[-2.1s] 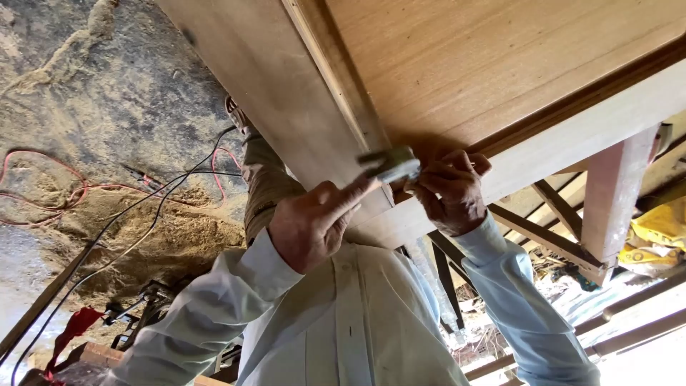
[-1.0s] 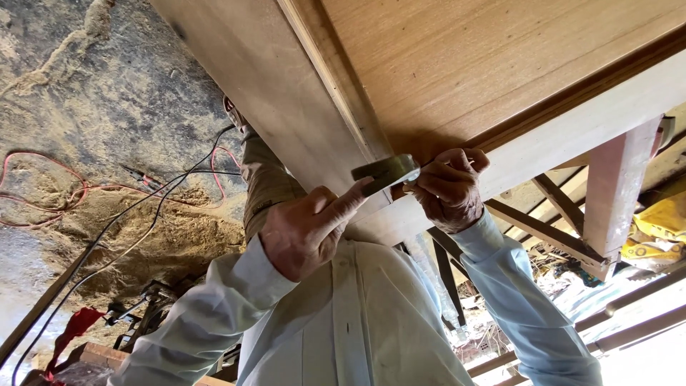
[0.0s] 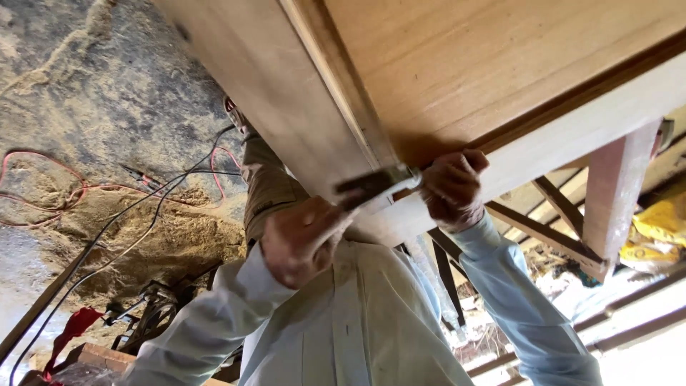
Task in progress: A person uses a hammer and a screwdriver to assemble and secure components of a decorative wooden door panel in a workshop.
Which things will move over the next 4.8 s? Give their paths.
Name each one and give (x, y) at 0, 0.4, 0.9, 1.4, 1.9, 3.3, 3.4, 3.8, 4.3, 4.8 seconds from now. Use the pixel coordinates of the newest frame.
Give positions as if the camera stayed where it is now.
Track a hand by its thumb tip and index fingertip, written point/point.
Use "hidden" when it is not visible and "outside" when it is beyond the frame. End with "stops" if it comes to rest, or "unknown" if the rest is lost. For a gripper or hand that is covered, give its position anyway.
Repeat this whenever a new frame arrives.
claw hammer with orange handle: (371, 190) (374, 181) (386, 175) (390, 182) (387, 182) (386, 181) (382, 192) (368, 184) (385, 200) (386, 205)
left hand: (326, 218)/(355, 203) (338, 210)/(359, 192) (339, 203)/(370, 184) (341, 207)/(376, 188) (338, 209)/(372, 191) (336, 205)/(370, 193) (336, 218)/(372, 201) (323, 211)/(354, 198) (334, 217)/(371, 204) (336, 226)/(369, 222)
right hand: (418, 179)/(423, 185) (405, 183)/(415, 187) (406, 184)/(418, 190) (406, 187)/(416, 187) (405, 187)/(419, 192) (406, 189)/(414, 187) (407, 187)/(414, 187) (410, 182)/(415, 188) (413, 177)/(417, 192) (412, 185)/(416, 192)

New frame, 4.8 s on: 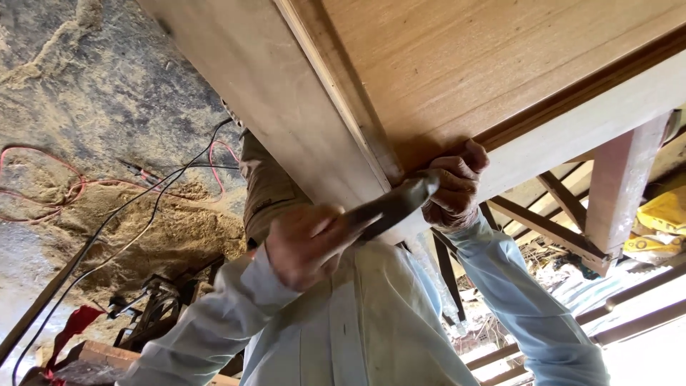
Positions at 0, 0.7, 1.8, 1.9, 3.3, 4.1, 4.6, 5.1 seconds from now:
claw hammer with orange handle: (388, 209) (358, 181) (401, 217) (400, 219) (380, 189) (332, 203) (376, 175) (325, 146)
left hand: (337, 230)/(371, 226) (333, 210)/(351, 195) (352, 221)/(395, 219) (359, 232)/(389, 231) (339, 218)/(364, 202) (335, 230)/(336, 214) (338, 209)/(360, 186) (312, 179)/(315, 153)
right hand: (415, 185)/(419, 192) (412, 185)/(414, 183) (417, 193)/(416, 197) (417, 189)/(414, 195) (414, 180)/(419, 183) (405, 187)/(415, 187) (428, 172)/(423, 179) (403, 208)/(412, 214)

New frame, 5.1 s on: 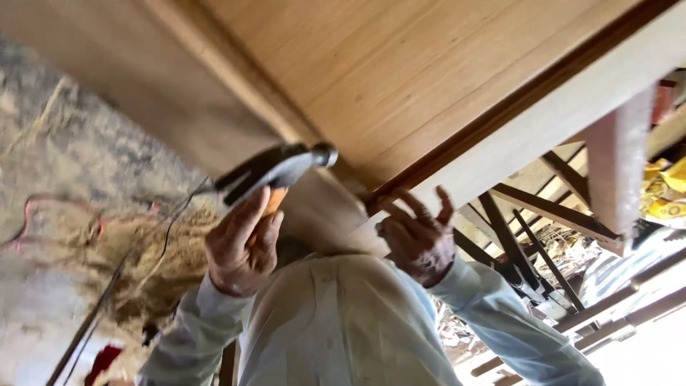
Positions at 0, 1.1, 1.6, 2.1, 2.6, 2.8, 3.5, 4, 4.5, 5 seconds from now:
claw hammer with orange handle: (279, 182) (254, 175) (252, 178) (279, 169) (427, 113) (457, 98) (507, 85) (517, 83) (511, 83) (470, 33)
small metal nail punch: hidden (484, 159) (522, 128) (564, 94) (531, 88) (531, 89) (532, 94) (533, 96) (533, 93) (529, 92)
left hand: (272, 215)/(268, 192) (259, 208)/(236, 181) (257, 209)/(232, 181) (285, 205)/(261, 176) (411, 155)/(413, 116) (434, 142)/(445, 100) (464, 127)/(491, 87) (468, 123)/(501, 88) (465, 125)/(495, 87) (463, 100)/(453, 47)
right hand: (374, 225)/(387, 229) (491, 153)/(482, 149) (509, 136)/(498, 143) (561, 88)/(564, 85) (523, 94)/(525, 93) (522, 95)/(526, 93) (525, 94)/(523, 90) (524, 94)/(523, 88) (523, 94)/(524, 89) (519, 93)/(523, 94)

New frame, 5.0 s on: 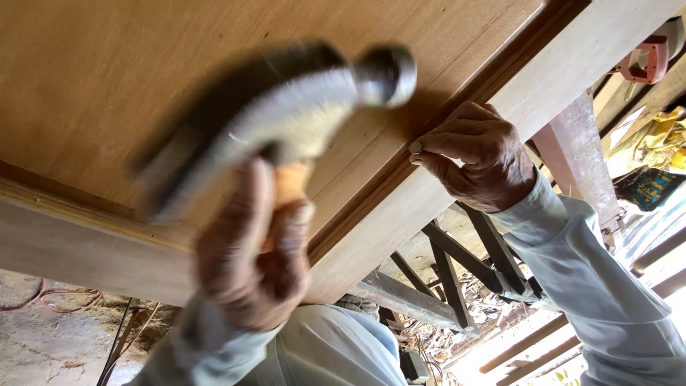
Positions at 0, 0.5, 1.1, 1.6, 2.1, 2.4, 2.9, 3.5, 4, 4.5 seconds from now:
claw hammer with orange handle: (284, 145) (347, 151) (376, 158) (363, 159) (338, 163) (275, 213) (265, 231) (295, 228) (309, 223) (272, 231)
small metal nail punch: (416, 148) (416, 149) hidden hidden (421, 139) (376, 193) (350, 213) stops
left hand: (299, 209)/(255, 174) (332, 199)/(323, 178) (331, 218)/(353, 196) (340, 206)/(339, 186) (326, 209)/(319, 181) (266, 257)/(255, 234) (259, 276)/(242, 253) (284, 273)/(272, 254) (278, 259)/(282, 243) (260, 274)/(248, 265)
right hand: (406, 150)/(410, 151) (409, 153)/(412, 149) (404, 151)/(407, 149) (413, 143)/(417, 148) (410, 148)/(415, 142) (365, 199)/(368, 199) (347, 216)/(351, 211) (345, 210)/(352, 208) (343, 211)/(352, 213) (344, 209)/(354, 214)

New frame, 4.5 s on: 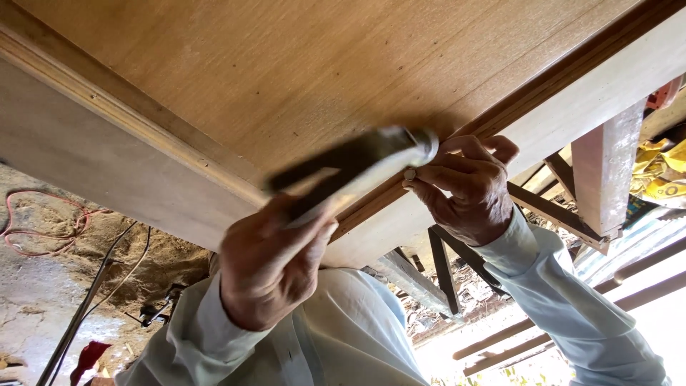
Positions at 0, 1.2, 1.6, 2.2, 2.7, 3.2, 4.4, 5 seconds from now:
claw hammer with orange handle: (352, 177) (377, 183) (350, 177) (357, 178) (383, 201) (314, 203) (234, 168) (230, 184)
small metal nail punch: (409, 175) hidden (404, 175) (410, 177) hidden hidden outside (631, 57)
left hand: (329, 221)/(327, 207) (332, 215)/(354, 199) (325, 217)/(332, 197) (332, 219)/(336, 197) (334, 229)/(358, 218) (297, 240)/(314, 225) (246, 205)/(221, 173) (238, 213)/(223, 176)
right hand: (404, 171)/(414, 178) (404, 172)/(407, 176) (402, 173)/(405, 176) (405, 174)/(411, 173) (414, 175)/(418, 183) (426, 177)/(425, 179) outside (625, 59)/(630, 55)

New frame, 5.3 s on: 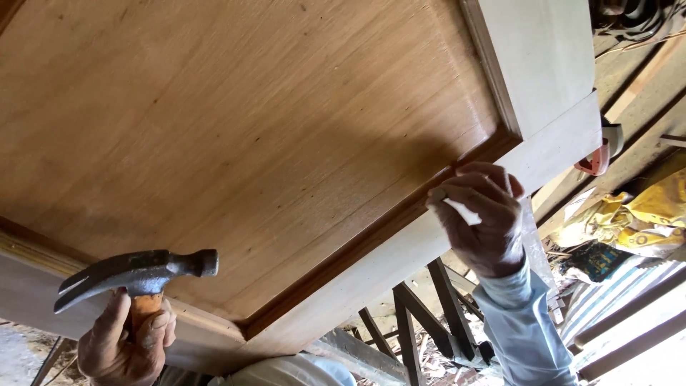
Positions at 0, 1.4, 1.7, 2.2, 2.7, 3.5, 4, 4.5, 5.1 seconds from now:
claw hammer with orange handle: (145, 289) (346, 212) (420, 171) (415, 167) (415, 170) (416, 182) (395, 161) (414, 176) (402, 163)
small metal nail punch: (442, 198) (442, 185) stops
left hand: (160, 315)/(126, 299) (305, 260)/(317, 230) (358, 213)/(386, 190) (372, 217)/(383, 192) (367, 216)/(386, 190) (358, 221)/(390, 200) (365, 215)/(366, 191) (363, 220)/(385, 197) (364, 215)/(364, 193)
right hand: (429, 194)/(435, 194) (433, 185)/(439, 185) stops

